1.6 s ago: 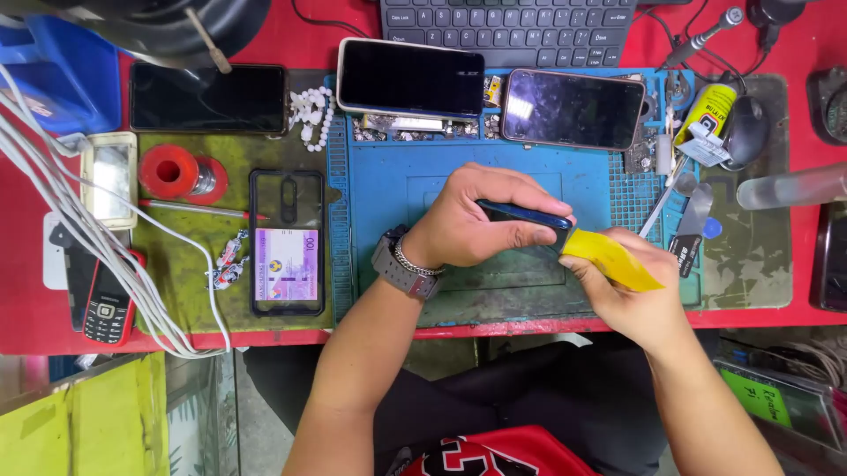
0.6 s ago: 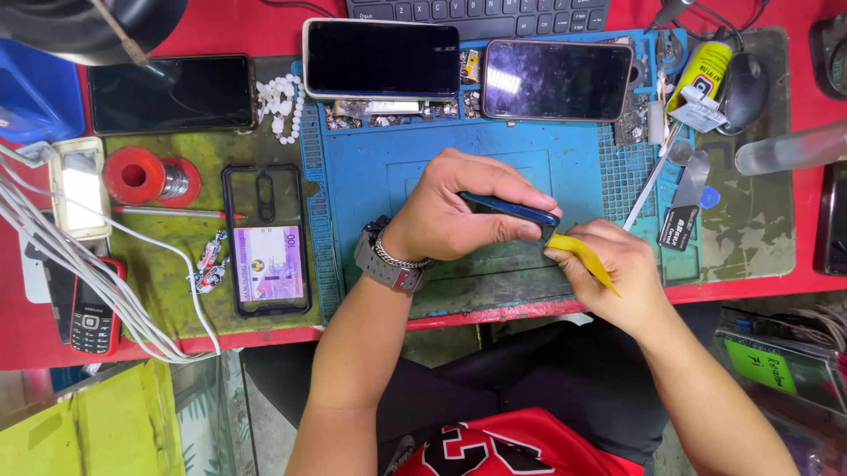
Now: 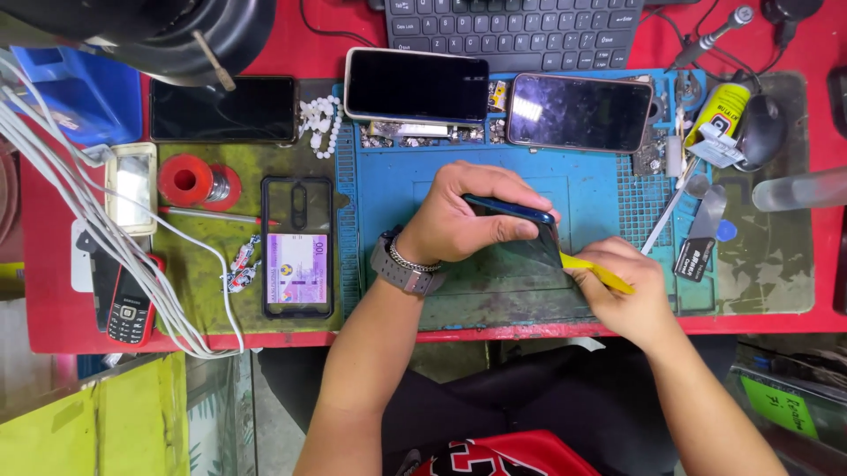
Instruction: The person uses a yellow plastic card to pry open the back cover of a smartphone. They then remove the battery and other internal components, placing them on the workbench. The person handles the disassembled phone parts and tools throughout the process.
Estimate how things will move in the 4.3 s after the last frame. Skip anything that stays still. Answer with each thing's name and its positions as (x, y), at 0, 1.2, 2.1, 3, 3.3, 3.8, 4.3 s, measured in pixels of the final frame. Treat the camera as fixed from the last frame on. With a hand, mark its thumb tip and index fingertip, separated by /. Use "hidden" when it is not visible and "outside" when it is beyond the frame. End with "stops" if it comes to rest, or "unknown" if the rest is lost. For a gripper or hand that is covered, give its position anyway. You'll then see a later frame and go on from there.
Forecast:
yellow plastic card: (598, 272) (625, 272) (598, 294) (617, 245) (609, 254) (598, 263) (596, 263)
left hand: (543, 235)/(547, 206) (538, 209)/(539, 179) (536, 199)/(537, 166) (539, 203)/(538, 171) (543, 205)/(544, 175) (551, 224)/(551, 192) (542, 215)/(544, 185)
right hand: (572, 262)/(570, 270) (575, 255)/(585, 248) (566, 250)/(573, 256) (565, 253)/(580, 241) (565, 263)/(579, 248) (566, 281)/(575, 269) (564, 272)/(574, 263)

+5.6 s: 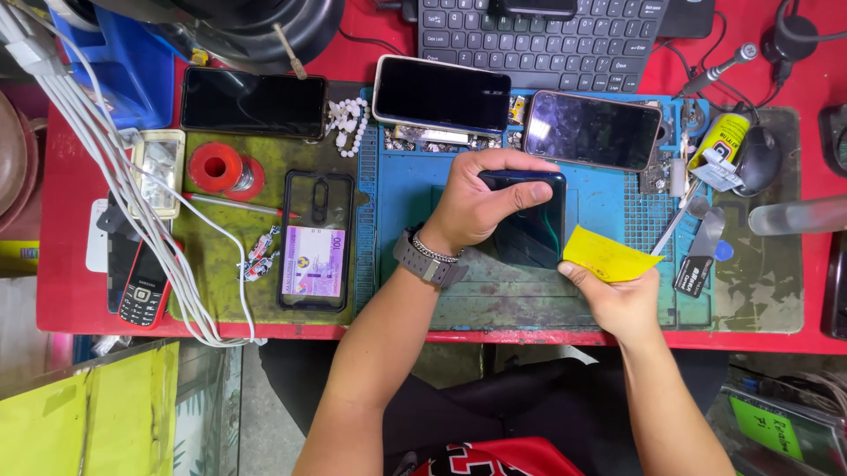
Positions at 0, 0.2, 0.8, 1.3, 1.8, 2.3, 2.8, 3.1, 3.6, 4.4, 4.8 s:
dark blue smartphone: (524, 217) (521, 212) (564, 222) (584, 225) (582, 228) stops
yellow plastic card: (609, 255) (621, 248) (645, 182) stops
clear spray bottle with black nozzle: (801, 216) (801, 216) (801, 216) (801, 216) (729, 301) (639, 261) (634, 257) (634, 260) (636, 262) (638, 257) (689, 265)
left hand: (554, 187)/(554, 161) (544, 166)/(543, 143) (542, 201)/(559, 188) (564, 223)/(571, 205) (565, 218)/(570, 208) (565, 217)/(569, 206) (563, 217)/(568, 205) (564, 217)/(568, 206) (564, 222)/(583, 193) (566, 221)/(592, 191) (565, 222)/(580, 201)
right hand: (560, 257)/(576, 249) (564, 257)/(575, 254) (613, 246)/(625, 249) (825, 204)/outside (794, 280)/(799, 211) (612, 267)/(646, 226) (610, 260)/(644, 218) (612, 261)/(647, 224) (616, 259)/(655, 226) (616, 256)/(652, 217) (657, 271)/(713, 224)

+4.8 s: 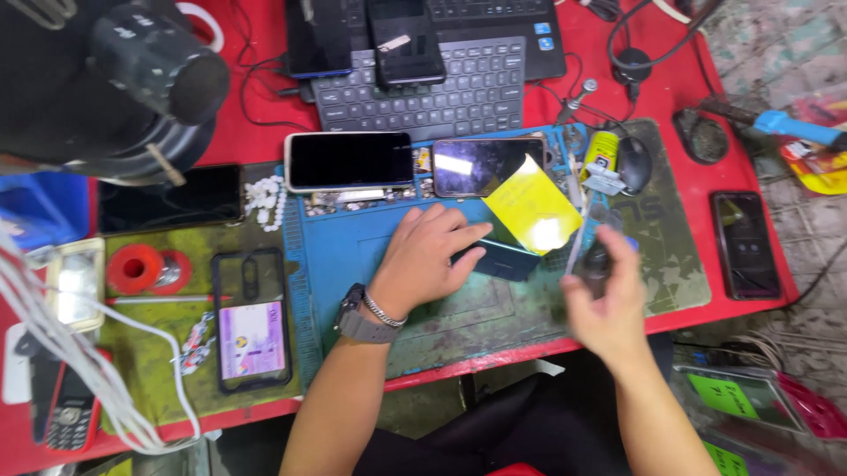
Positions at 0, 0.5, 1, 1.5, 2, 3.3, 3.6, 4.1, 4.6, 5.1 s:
yellow plastic card: (533, 206) (533, 206) (535, 209) (564, 229) (567, 231) (576, 259) (576, 259) (570, 265) (554, 259) (552, 260)
clear spray bottle with black nozzle: (594, 268) (693, 218) stops
right hand: (571, 279)/(601, 230) (687, 213)/(747, 194) (552, 241)/(552, 235) (556, 255)/(547, 239) (552, 260)/(556, 257) (538, 272)/(554, 269) (539, 272)/(552, 270) (531, 277)/(543, 277) (535, 276)/(545, 285) (538, 279)/(543, 287)

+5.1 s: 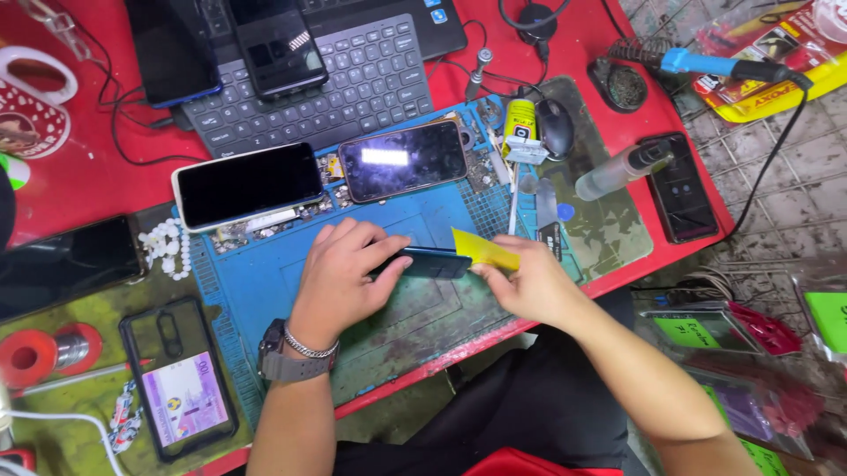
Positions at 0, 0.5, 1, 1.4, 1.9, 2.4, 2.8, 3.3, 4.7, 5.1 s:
right hand: (479, 269)/(486, 276) (509, 296)/(535, 223) (656, 253)/(726, 220) (661, 239)/(737, 215) (660, 236)/(731, 220) (650, 236)/(728, 220) (650, 235)/(728, 220) (655, 237)/(736, 223) (651, 271)/(695, 246) (509, 288)/(551, 227)

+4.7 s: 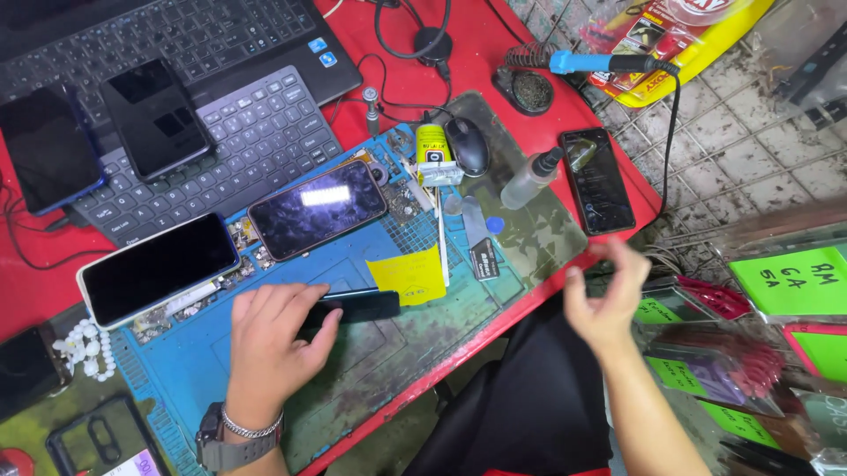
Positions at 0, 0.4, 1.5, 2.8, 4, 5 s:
dark blue smartphone: (349, 307) (350, 304) (324, 309) (333, 307) (333, 308) (325, 305)
yellow plastic card: (408, 278) (408, 278) (407, 285) (418, 291) (416, 294) (377, 314)
left hand: (337, 311)/(327, 292) (337, 309)/(328, 292) (365, 321)/(356, 299) (367, 317)/(353, 291) (368, 317)/(345, 299) (364, 333)/(288, 294)
right hand: (577, 270)/(609, 240) (439, 317)/(466, 249) (408, 299)/(410, 303) (411, 310)/(430, 312) (412, 308)/(430, 315) (379, 315)/(384, 330)

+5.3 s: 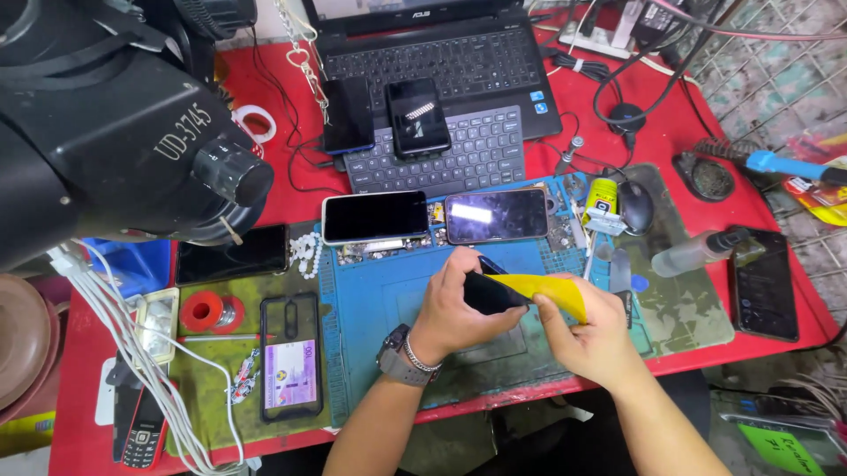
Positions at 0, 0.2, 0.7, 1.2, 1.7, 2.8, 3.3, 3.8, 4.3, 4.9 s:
dark blue smartphone: (492, 288) (487, 288) (494, 288) (488, 283) (483, 280) (482, 291) (480, 296) (476, 298) stops
yellow plastic card: (543, 292) (546, 294) (593, 296) (579, 299) (552, 302) (541, 348) (541, 357) (516, 354) (523, 356) (502, 346)
left hand: (517, 308)/(476, 277) (514, 302)/(492, 279) (518, 304)/(505, 293) (514, 294)/(503, 283) (500, 293)/(504, 279) (484, 295)/(487, 295) (477, 306)/(486, 298) (471, 318)/(486, 299) (464, 321)/(485, 301) (461, 325)/(485, 304)
right hand: (543, 294)/(534, 302) (535, 292)/(529, 298) (538, 295)/(540, 286) (520, 299)/(529, 296) (515, 307)/(521, 315) (501, 320)/(499, 320) (508, 331)/(505, 331) (494, 333)/(489, 332) (495, 337)/(492, 339) (489, 336)/(483, 334)

